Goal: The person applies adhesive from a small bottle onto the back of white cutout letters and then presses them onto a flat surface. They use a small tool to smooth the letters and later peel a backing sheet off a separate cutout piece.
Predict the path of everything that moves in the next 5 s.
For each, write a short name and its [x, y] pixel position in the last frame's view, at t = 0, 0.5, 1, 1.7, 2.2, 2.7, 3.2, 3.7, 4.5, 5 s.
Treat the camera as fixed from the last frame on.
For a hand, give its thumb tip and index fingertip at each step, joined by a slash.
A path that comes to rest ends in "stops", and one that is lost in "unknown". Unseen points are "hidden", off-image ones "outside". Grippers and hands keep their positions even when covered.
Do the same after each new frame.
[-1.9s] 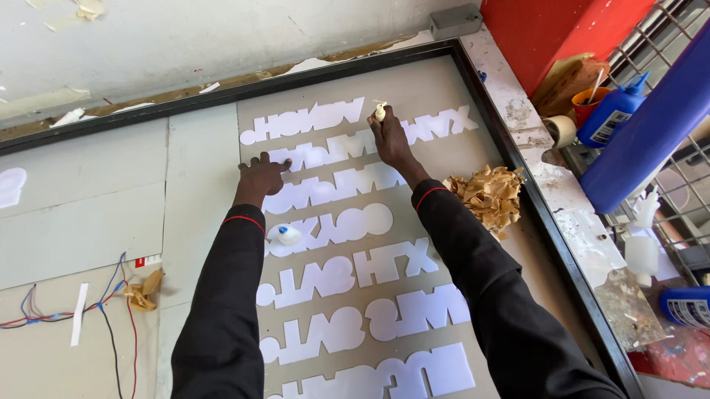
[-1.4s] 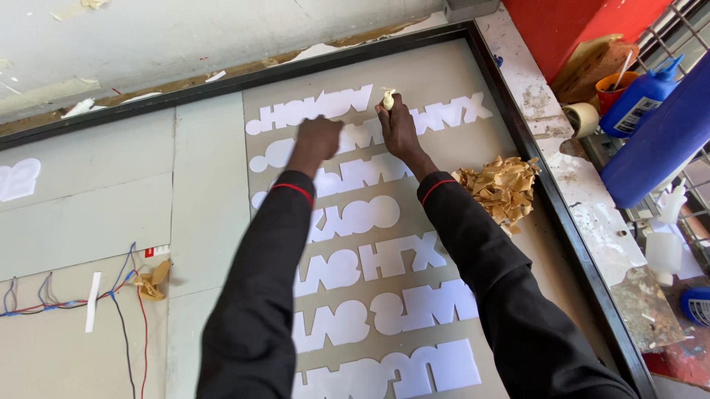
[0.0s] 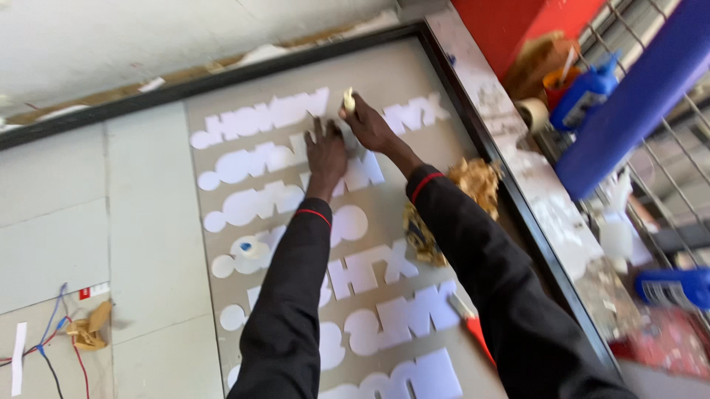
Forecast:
small brown bottle with cream nozzle: [349, 106] [350, 93] [342, 99] [329, 112] [315, 118] [284, 137] [277, 214] [314, 252] stops
white acrylic word cutout: [263, 116] [263, 116] [263, 116] [263, 116] [263, 116] [263, 116] [263, 116] [262, 114] [258, 163] [216, 240]
left hand: [342, 145]/[338, 125] [341, 146]/[339, 127] [317, 158]/[300, 129] [316, 158]/[296, 148] [265, 160]/[260, 129] [235, 177]/[219, 158] [236, 175]/[209, 157] [241, 177]/[213, 160] [176, 187]/[193, 177] [268, 301]/[283, 277]
right hand: [322, 101]/[333, 98] [331, 88]/[337, 93] [329, 90]/[335, 97] [318, 105]/[324, 106] [304, 115]/[313, 110] [272, 137]/[282, 133] [274, 232]/[270, 211] [286, 125]/[297, 74] [310, 178]/[306, 164] [285, 376]/[276, 351]

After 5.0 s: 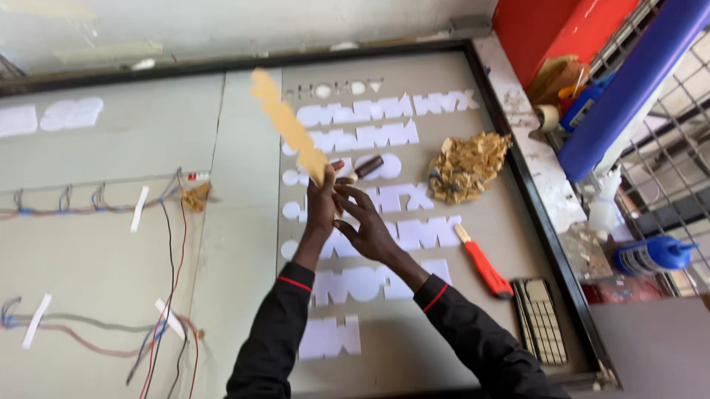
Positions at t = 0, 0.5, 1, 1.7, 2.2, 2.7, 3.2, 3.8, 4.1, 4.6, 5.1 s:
white acrylic word cutout: [293, 131] [327, 154] [309, 153] [277, 172] [276, 175] [282, 175] [283, 175] [300, 177] [296, 167] [322, 165] [347, 166]
red utility knife: [484, 264] [484, 264] [483, 214] [346, 266] [343, 267] [341, 272] [340, 268] [482, 228] stops
brown backing paper: [291, 127] [328, 152] [309, 151] [277, 171] [276, 175] [282, 174] [283, 174] [300, 175] [296, 167] [322, 163] [348, 162]
left hand: [328, 170]/[337, 164] [315, 193]/[360, 193] [297, 198]/[330, 181] [282, 202]/[302, 186] [276, 205]/[299, 190] [281, 207]/[303, 193] [285, 206]/[304, 193] [298, 202]/[320, 182] [297, 206]/[323, 186] [315, 203]/[349, 188] [342, 204]/[369, 204]
right hand: [335, 226]/[333, 199] [345, 254]/[343, 253] [466, 213]/[480, 190] [349, 273]/[333, 254] [351, 274]/[334, 256] [351, 276]/[333, 260] [353, 274]/[335, 255] [448, 197]/[460, 176] [333, 255]/[333, 243] [359, 227]/[356, 224] [378, 212]/[372, 213]

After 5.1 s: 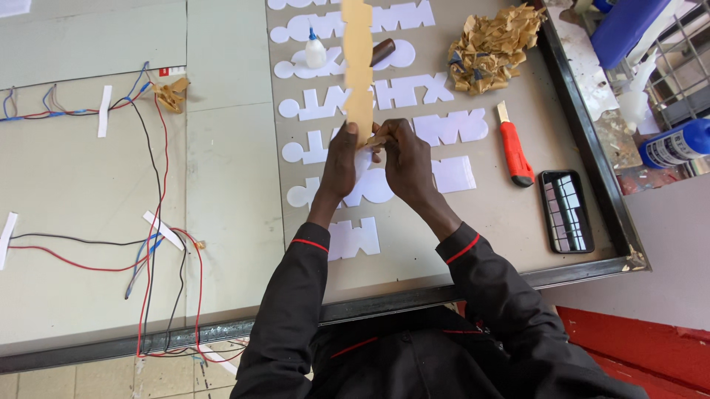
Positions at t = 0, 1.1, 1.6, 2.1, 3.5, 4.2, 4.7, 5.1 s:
white acrylic word cutout: [358, 80] [350, 85] [382, 112] [397, 125] [362, 93] [356, 80] [352, 80] [365, 78]
brown backing paper: [358, 78] [405, 152] [374, 182] [374, 177] [394, 157] [385, 166] [391, 162] [388, 168]
left hand: [349, 127]/[378, 132] [315, 119]/[364, 126] [349, 130]/[379, 139] [358, 132]/[387, 163] [340, 128]/[371, 124] [349, 135]/[369, 111] [347, 136]/[366, 107] [359, 146]/[363, 111]
right hand: [389, 140]/[382, 140] [417, 127]/[400, 129] [364, 169]/[357, 167] [369, 167]/[366, 165] [377, 161]/[379, 153] [373, 157]/[369, 154] [377, 155]/[369, 147] [374, 161]/[370, 158]

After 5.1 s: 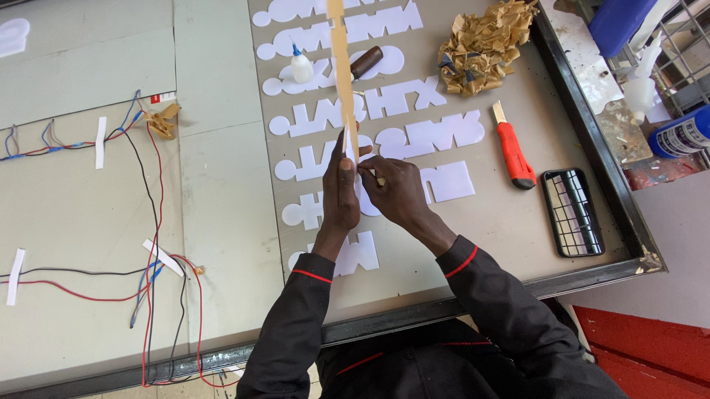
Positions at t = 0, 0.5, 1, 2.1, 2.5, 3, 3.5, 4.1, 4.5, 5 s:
white acrylic word cutout: [345, 94] [363, 101] [351, 108] [371, 121] [381, 119] [353, 104] [388, 88] [369, 95] [351, 93] [375, 97]
brown backing paper: [379, 181] [392, 164] [376, 172] [385, 141] [398, 139] [413, 161] [392, 179] [382, 189] [400, 148] [399, 155]
left hand: [344, 165]/[348, 127] [348, 157]/[366, 126] [365, 155]/[367, 146] [364, 164]/[366, 150] [362, 174]/[363, 151] [349, 156]/[348, 136] [366, 171]/[365, 136] [358, 170]/[351, 135] [362, 162]/[352, 130] [377, 172]/[372, 137]
right hand: [365, 174]/[360, 172] [383, 167]/[381, 167] [367, 177]/[365, 172] [391, 145]/[385, 145] [398, 137]/[395, 133] [415, 140]/[401, 134] [367, 155]/[370, 150] [369, 159]/[368, 161] [387, 143]/[379, 142] [388, 144]/[385, 138]

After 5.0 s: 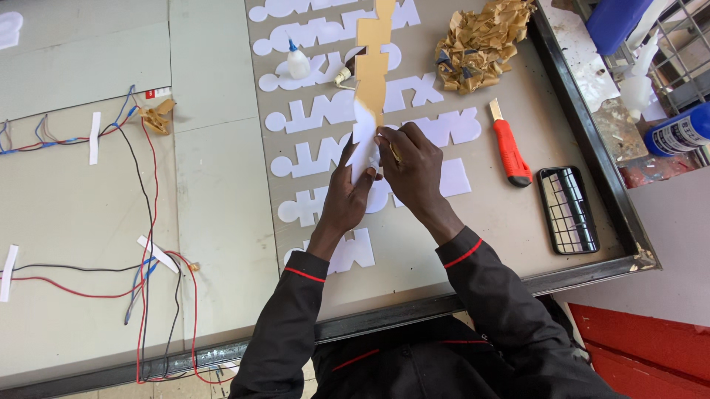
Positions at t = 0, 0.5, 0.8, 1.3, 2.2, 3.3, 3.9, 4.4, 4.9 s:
white acrylic word cutout: [369, 94] [366, 96] [368, 99] [378, 113] [359, 149] [365, 167] [320, 152] [333, 149] [350, 162]
brown backing paper: [394, 153] [397, 145] [391, 151] [396, 162] [392, 149] [395, 149] [457, 141] [382, 158] [392, 138]
left hand: [371, 170]/[367, 135] [371, 172]/[368, 138] [369, 174]/[362, 136] [365, 171]/[366, 137] [354, 166]/[360, 149] [363, 163]/[363, 153] [318, 150]/[300, 137] [330, 156]/[324, 140] [348, 163]/[345, 147]
right hand: [383, 141]/[380, 136] [388, 135]/[381, 132] [382, 141]/[379, 139] [393, 145]/[386, 141] [380, 145]/[377, 150] [385, 137]/[389, 137] [485, 113]/[471, 112] [359, 150]/[359, 140] [390, 127]/[391, 132]

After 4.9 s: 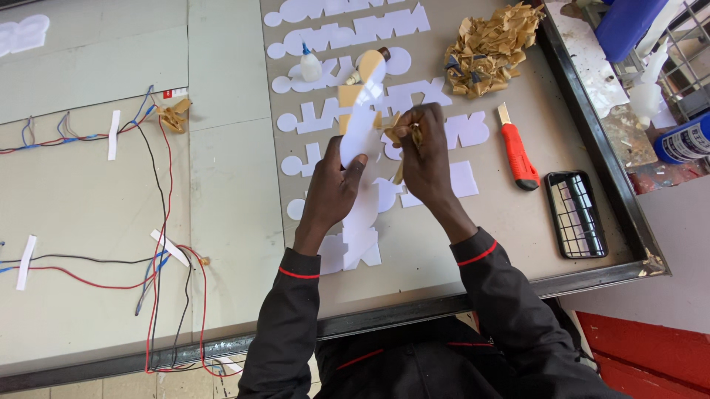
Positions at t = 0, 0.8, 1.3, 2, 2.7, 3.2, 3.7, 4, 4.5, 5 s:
white acrylic word cutout: [361, 161] [369, 167] [365, 158] [373, 157] [364, 203] [346, 227] [349, 225] [348, 225] [353, 228] [361, 200]
brown backing paper: [403, 139] [412, 138] [417, 139] [410, 156] [389, 159] hidden hidden hidden [382, 174] [412, 156]
left hand: [359, 162]/[356, 147] [372, 168]/[369, 157] [363, 166]/[359, 150] [369, 168]/[365, 155] [367, 181]/[358, 140] [370, 206]/[380, 168] [370, 207]/[379, 169] [370, 204]/[375, 165] [377, 207]/[381, 168] [366, 194]/[367, 148]
right hand: [401, 128]/[401, 132] [385, 139]/[399, 130] [401, 133]/[395, 131] [403, 137]/[402, 138] [381, 155]/[372, 150] [372, 170]/[373, 171] [374, 171]/[372, 171] [372, 176]/[368, 177] [376, 176]/[376, 172] [408, 144]/[406, 129]

